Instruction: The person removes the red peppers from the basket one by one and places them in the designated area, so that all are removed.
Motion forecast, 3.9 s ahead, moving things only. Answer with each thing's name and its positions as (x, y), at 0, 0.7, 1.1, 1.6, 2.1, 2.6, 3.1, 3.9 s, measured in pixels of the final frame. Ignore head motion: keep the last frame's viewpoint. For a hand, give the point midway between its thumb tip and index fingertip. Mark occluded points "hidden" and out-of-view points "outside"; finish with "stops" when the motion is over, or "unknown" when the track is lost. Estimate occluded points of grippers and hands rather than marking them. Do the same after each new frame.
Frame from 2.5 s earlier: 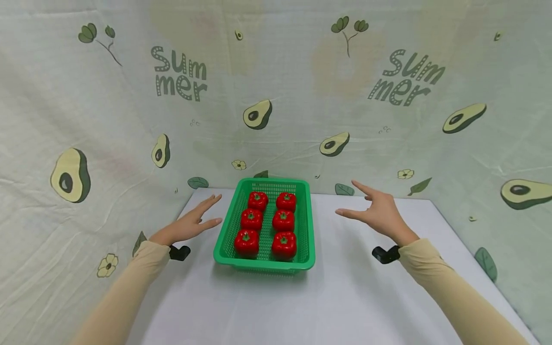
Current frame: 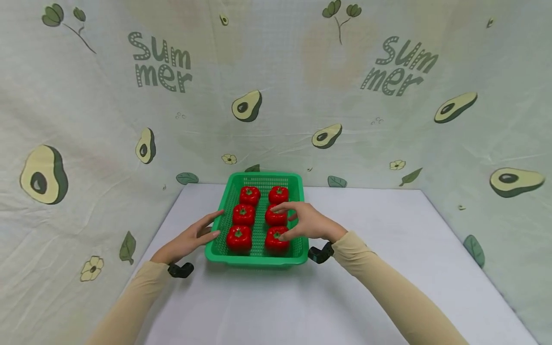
red bell pepper: (277, 240) (277, 240) (277, 240) (276, 239) (274, 239) (274, 240) (273, 235) (289, 204)
right hand: (276, 228) (269, 238) (269, 239) (270, 240) (269, 241) (268, 241) (268, 233) (286, 197)

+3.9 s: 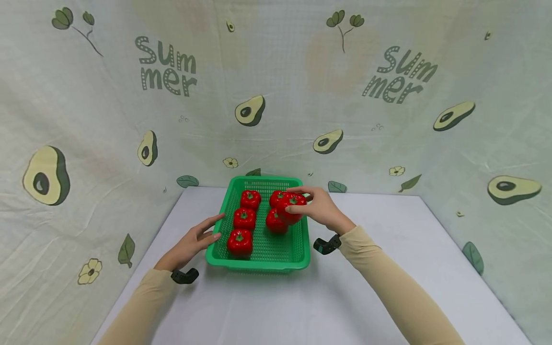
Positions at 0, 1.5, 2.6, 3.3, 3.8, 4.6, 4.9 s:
red bell pepper: (292, 208) (326, 202) (326, 208) stops
right hand: (289, 201) (328, 193) (328, 200) (328, 200) (326, 199) (324, 179) (305, 185)

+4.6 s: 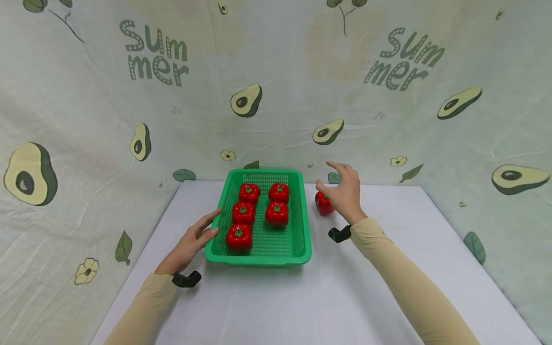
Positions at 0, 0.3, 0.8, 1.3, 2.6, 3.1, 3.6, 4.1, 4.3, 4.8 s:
right hand: (325, 172) (305, 179) (281, 192) (273, 198) (271, 207) stops

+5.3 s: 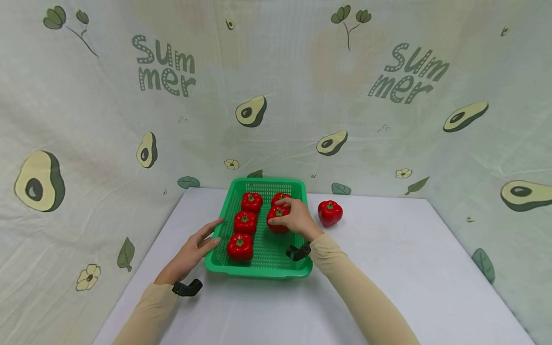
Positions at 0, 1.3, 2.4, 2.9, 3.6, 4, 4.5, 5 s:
red bell pepper: (279, 219) (330, 192) (355, 199) (359, 207) (356, 214) stops
right hand: (273, 214) (331, 183) (361, 188) (365, 197) (362, 206) (360, 205) (359, 189) (326, 182)

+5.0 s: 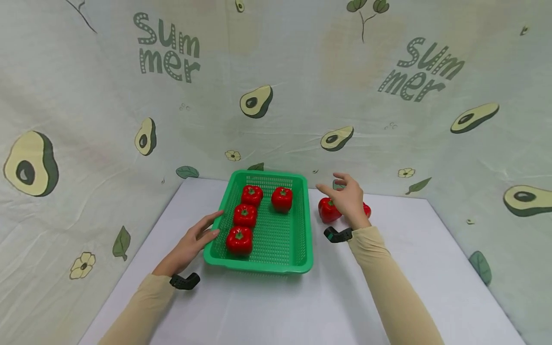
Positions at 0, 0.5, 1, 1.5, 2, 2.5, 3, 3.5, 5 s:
red bell pepper: (282, 198) (282, 198) (282, 198) (282, 198) (282, 198) (281, 200) (280, 200) (280, 201) (292, 186)
right hand: (330, 179) (307, 179) (289, 181) (280, 186) (277, 188) (276, 192) (277, 194) (277, 194) (288, 177)

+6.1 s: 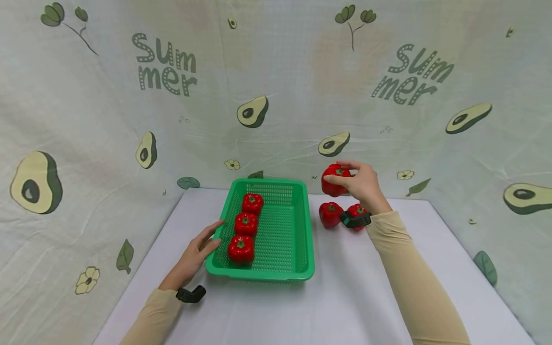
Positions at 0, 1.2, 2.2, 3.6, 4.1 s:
red bell pepper: (336, 180) (388, 196) (388, 217) stops
right hand: (336, 169) (395, 184) (396, 209) (393, 210) (396, 196)

